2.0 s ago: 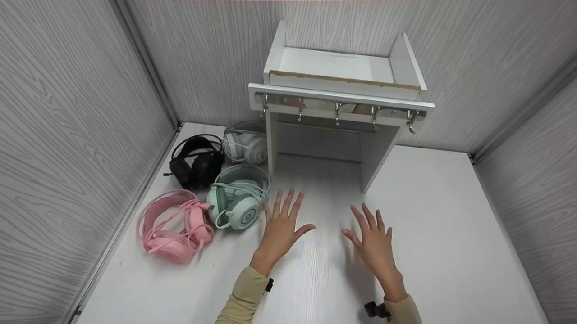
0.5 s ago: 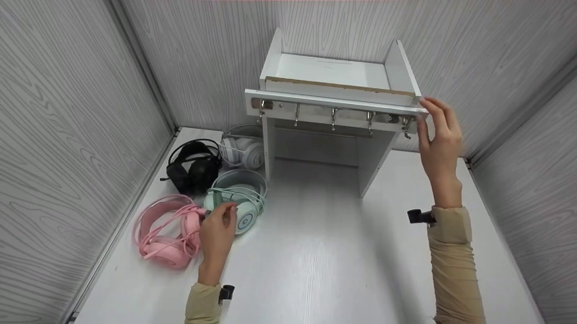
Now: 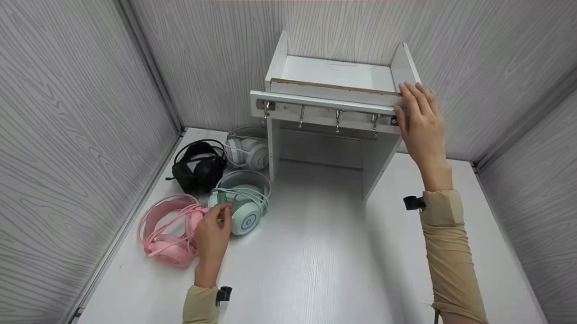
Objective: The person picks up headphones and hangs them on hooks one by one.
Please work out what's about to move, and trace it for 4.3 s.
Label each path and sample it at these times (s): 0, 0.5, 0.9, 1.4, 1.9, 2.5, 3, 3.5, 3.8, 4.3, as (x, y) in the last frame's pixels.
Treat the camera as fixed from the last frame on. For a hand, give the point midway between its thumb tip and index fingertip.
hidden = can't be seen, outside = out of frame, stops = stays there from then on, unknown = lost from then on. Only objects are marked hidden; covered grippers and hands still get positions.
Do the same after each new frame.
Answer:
pink headphones: (173, 231) (173, 231) (173, 231) (173, 231) (173, 231) (176, 230) (176, 229) (172, 231) (166, 231) (156, 229)
left hand: (227, 203) (224, 205) (200, 204) (145, 224) (135, 238) (148, 230) (151, 229) (141, 232) (134, 234) (120, 232)

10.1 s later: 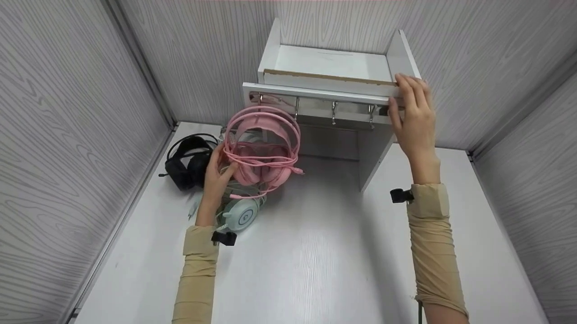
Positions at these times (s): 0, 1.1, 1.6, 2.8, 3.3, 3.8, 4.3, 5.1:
left hand: (228, 148) (199, 167) (194, 183) (204, 185) (213, 192) (212, 198) (207, 201) (200, 210)

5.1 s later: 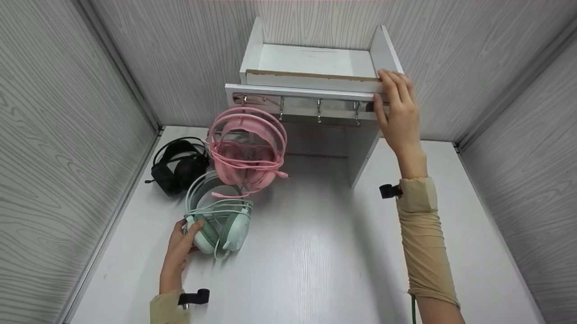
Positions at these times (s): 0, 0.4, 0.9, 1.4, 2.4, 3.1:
mint green headphones: (218, 213) (216, 218) (200, 225) (186, 230) (169, 213) (205, 196)
left hand: (190, 215) (186, 221) (170, 230) (156, 238) (141, 228) (175, 211)

